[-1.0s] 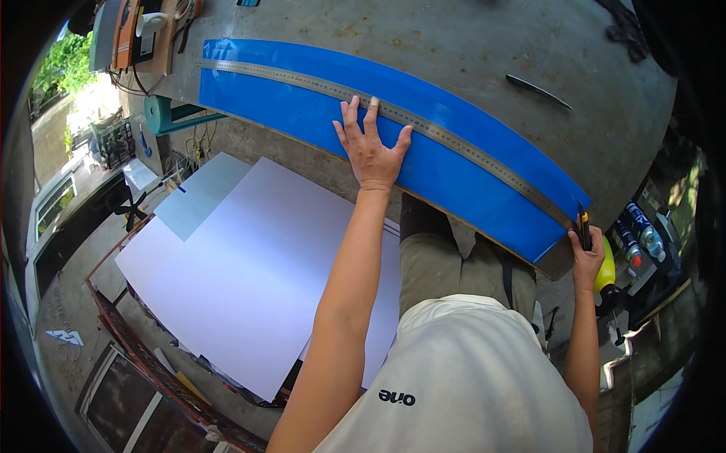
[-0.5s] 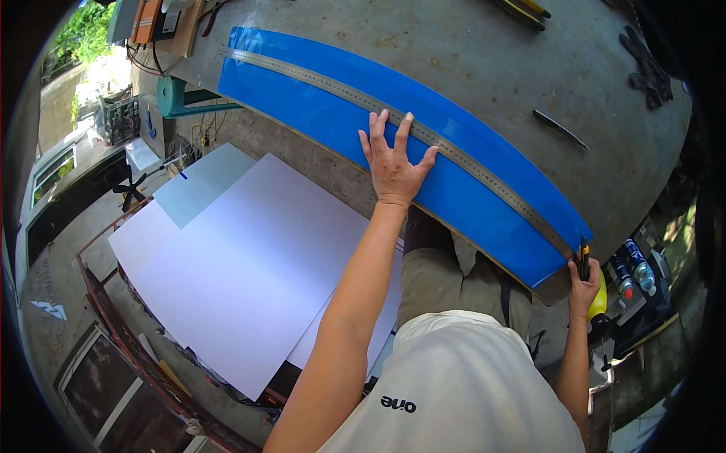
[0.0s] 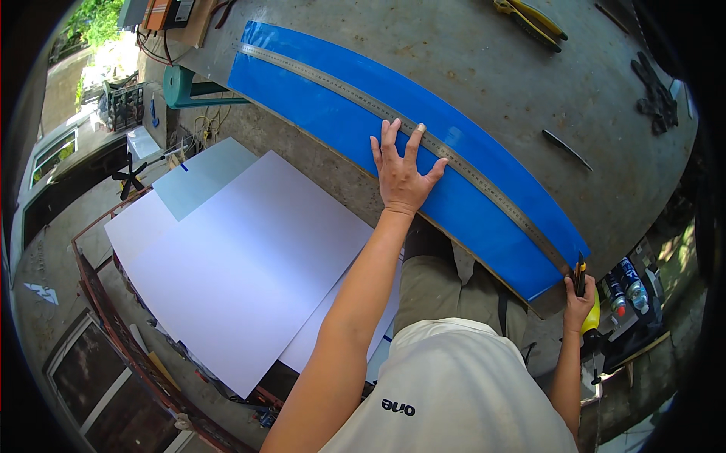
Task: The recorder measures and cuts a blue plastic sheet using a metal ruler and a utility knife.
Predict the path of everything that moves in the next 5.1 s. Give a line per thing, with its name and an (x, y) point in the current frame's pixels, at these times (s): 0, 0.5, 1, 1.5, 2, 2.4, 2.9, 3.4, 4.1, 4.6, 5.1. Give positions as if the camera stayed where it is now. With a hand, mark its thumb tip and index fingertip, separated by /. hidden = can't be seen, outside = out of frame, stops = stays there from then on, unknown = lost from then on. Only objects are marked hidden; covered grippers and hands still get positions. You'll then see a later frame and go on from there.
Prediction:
long metal ruler: (433, 144) (434, 144) (433, 144) (435, 143) (445, 158) (472, 178) (472, 176) (434, 146) (403, 122) stops

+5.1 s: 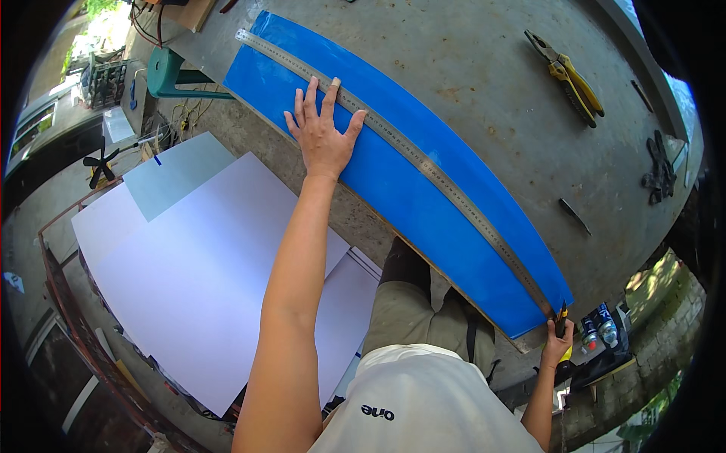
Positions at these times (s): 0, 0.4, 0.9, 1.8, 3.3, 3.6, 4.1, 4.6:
long metal ruler: (411, 153) (411, 153) (413, 153) (416, 152) (276, 75) stops
yellow and black utility knife: (561, 320) (562, 320) (561, 320) (562, 320) (273, 35) stops
right hand: (550, 321)/(558, 322) (550, 321)/(558, 321) (549, 321)/(559, 322) (551, 321)/(559, 320) (289, 48)/(270, 24) (293, 50)/(276, 27) stops

